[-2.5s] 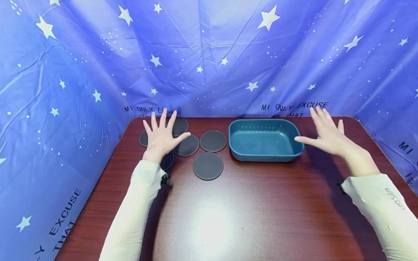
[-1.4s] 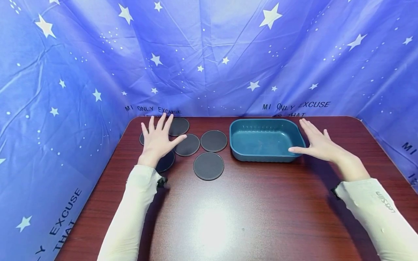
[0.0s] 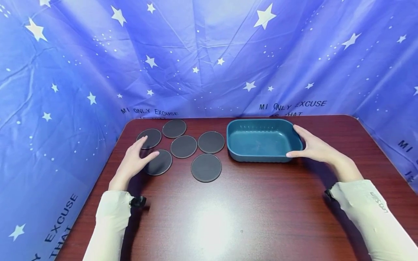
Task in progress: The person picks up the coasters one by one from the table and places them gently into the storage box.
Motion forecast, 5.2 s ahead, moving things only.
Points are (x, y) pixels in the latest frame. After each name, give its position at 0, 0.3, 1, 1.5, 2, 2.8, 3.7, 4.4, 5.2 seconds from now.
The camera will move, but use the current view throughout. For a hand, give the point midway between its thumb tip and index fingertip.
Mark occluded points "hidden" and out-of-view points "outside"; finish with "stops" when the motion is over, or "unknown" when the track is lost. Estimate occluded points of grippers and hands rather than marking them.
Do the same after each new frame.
round black coaster: (158, 162) (158, 162) (158, 162) (158, 163) (159, 160) (157, 157) (157, 157) (160, 153) (169, 147)
left hand: (154, 145) (152, 153) (150, 162) (153, 164) (153, 161) (146, 159) (145, 159) (148, 154) (157, 149)

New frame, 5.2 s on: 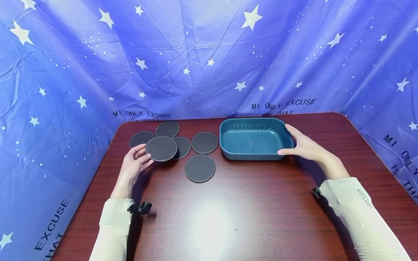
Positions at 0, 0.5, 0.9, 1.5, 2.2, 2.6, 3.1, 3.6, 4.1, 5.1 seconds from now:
round black coaster: (161, 149) (168, 145) (173, 142) (183, 136) (202, 131) (215, 131) (228, 131) (243, 133) (256, 139) (255, 141)
left hand: (149, 151) (155, 147) (161, 143) (170, 137) (191, 130) (203, 129) (218, 129) (234, 130) (248, 133) (250, 133)

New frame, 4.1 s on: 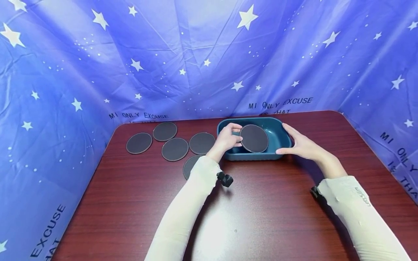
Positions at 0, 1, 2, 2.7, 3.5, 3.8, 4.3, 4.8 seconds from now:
left hand: (245, 133) (247, 133) (240, 126) (221, 129) (202, 146) (200, 150) (195, 155) (194, 157)

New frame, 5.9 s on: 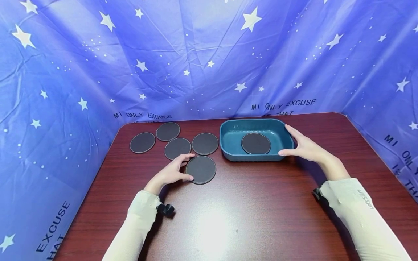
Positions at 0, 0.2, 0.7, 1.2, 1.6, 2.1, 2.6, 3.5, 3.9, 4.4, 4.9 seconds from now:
round black coaster: (201, 170) (201, 170) (203, 170) (205, 168) (206, 168) (205, 166) (205, 163) (214, 145) (222, 138) (239, 137) (248, 138)
left hand: (196, 167) (197, 169) (201, 169) (200, 168) (198, 166) (197, 163) (196, 159) (204, 142) (213, 135) (229, 134) (241, 133)

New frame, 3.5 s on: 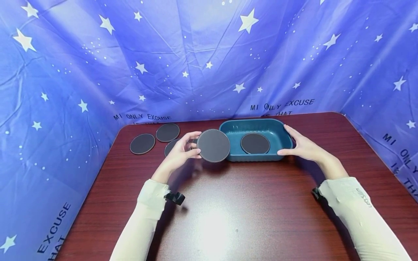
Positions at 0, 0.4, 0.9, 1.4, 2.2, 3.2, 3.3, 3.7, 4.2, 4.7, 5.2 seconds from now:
round black coaster: (214, 146) (221, 139) (238, 137) (247, 138) (253, 141) stops
left hand: (203, 142) (212, 136) (228, 135) (240, 133) (248, 135) (250, 135) (250, 135) (246, 134) (236, 134) (217, 133) (193, 135)

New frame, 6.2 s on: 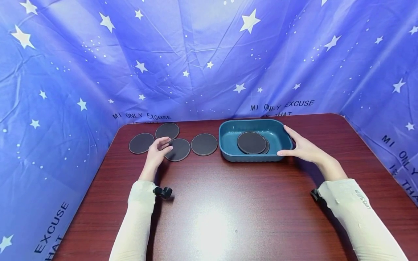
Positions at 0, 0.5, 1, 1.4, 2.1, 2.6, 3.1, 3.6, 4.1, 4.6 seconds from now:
round black coaster: (177, 149) (177, 149) (177, 149) (177, 149) (177, 150) (176, 147) (175, 147) (177, 143) (186, 136) (199, 130)
left hand: (172, 143) (171, 145) (172, 149) (173, 150) (176, 150) (171, 148) (168, 146) (170, 143) (178, 136) (192, 129)

